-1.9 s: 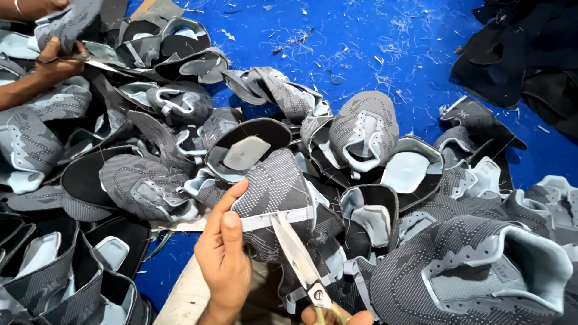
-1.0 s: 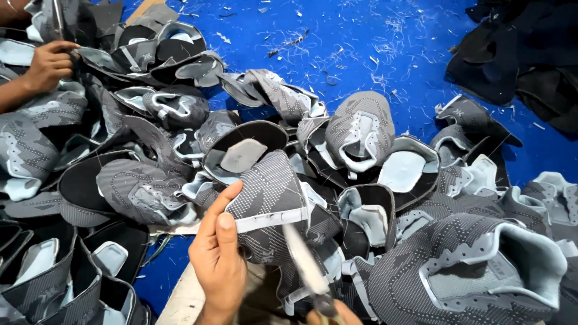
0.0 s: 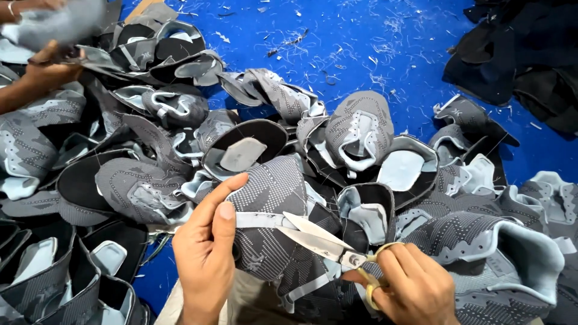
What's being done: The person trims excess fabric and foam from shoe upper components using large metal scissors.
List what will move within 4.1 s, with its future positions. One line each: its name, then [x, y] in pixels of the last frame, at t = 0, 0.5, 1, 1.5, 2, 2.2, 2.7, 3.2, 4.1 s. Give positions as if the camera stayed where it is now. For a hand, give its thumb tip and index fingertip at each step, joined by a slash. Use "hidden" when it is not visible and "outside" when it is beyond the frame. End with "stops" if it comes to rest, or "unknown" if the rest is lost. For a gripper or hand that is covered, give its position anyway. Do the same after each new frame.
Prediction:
large metal scissors with brass handles: [347, 258] [349, 259] [367, 256] [354, 249] [354, 249] [381, 231] [428, 192] [385, 220] [409, 213]
gray knit shoe upper: [268, 215] [269, 214] [272, 214] [274, 216] [276, 218] [279, 203] [281, 193] [280, 200] [312, 196]
left hand: [230, 204]/[237, 180] [232, 202]/[241, 179] [237, 202]/[244, 178] [241, 202]/[249, 178] [239, 206]/[248, 183] [243, 235]/[242, 209] [242, 230]/[236, 211] [267, 221]/[255, 207] [322, 246]/[303, 225]
right hand: [352, 274]/[385, 266] [355, 278]/[386, 269] [368, 274]/[398, 263] [362, 264]/[394, 264] [357, 262]/[392, 260] [339, 264]/[365, 243] [380, 210]/[386, 214] [352, 239]/[372, 236] [375, 204]/[374, 213]

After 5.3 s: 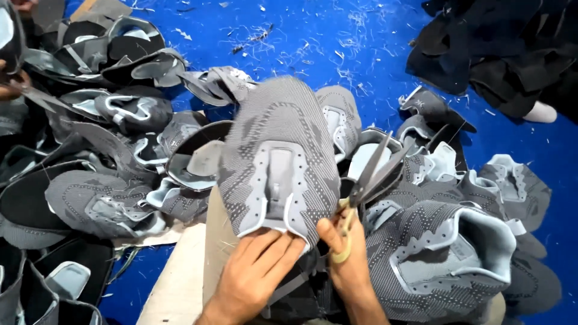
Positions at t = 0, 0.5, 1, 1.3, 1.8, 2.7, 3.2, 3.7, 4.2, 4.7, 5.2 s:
large metal scissors with brass handles: [357, 196] [352, 199] [340, 202] [350, 202] [345, 202] [341, 202] [348, 212] [309, 275] [318, 285] [320, 298] [310, 294]
gray knit shoe upper: [278, 167] [269, 184] [272, 228] [273, 213] [271, 215] hidden hidden hidden hidden hidden hidden
gray knit shoe upper: [199, 155] [199, 155] [199, 155] [199, 155] [199, 155] [199, 155] [243, 170] [262, 207] [263, 204] [260, 200] [267, 201]
left hand: [285, 265]/[296, 237] [221, 231]/[211, 200] [232, 218]/[231, 219] [237, 227]/[241, 209] [261, 260]/[260, 250] [218, 142]/[188, 124] [216, 220]/[199, 209] [233, 241]/[228, 214] [254, 236]/[252, 224] [246, 226]/[243, 222] [231, 218]/[234, 221]
right hand: [324, 226]/[327, 207] [318, 233]/[325, 212] [311, 233]/[319, 229] [311, 219]/[321, 220] [309, 222]/[318, 223] [314, 221]/[308, 223] [318, 232]/[316, 234] [308, 315]/[311, 316] [323, 324]/outside [349, 324]/outside [339, 323]/outside

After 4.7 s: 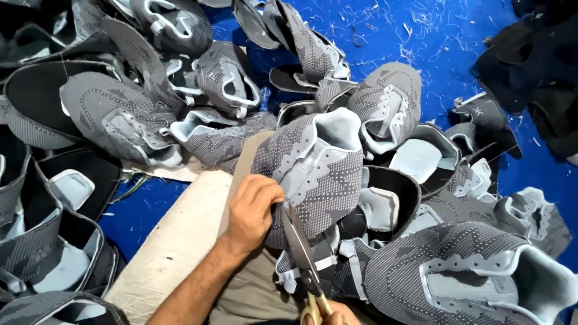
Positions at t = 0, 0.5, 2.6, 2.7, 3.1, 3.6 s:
large metal scissors with brass handles: [311, 280] [301, 273] hidden [320, 255] [307, 253] [330, 279]
gray knit shoe upper: [309, 176] [311, 179] [305, 188] [312, 193] [313, 200] [355, 200]
left hand: [276, 196]/[277, 192] [259, 182]/[262, 186] [266, 181]/[257, 160] [266, 186]/[258, 165] [243, 186]/[232, 164] [318, 256]/[324, 240]
right hand: [335, 313]/[307, 314] [324, 308]/[298, 303] unknown

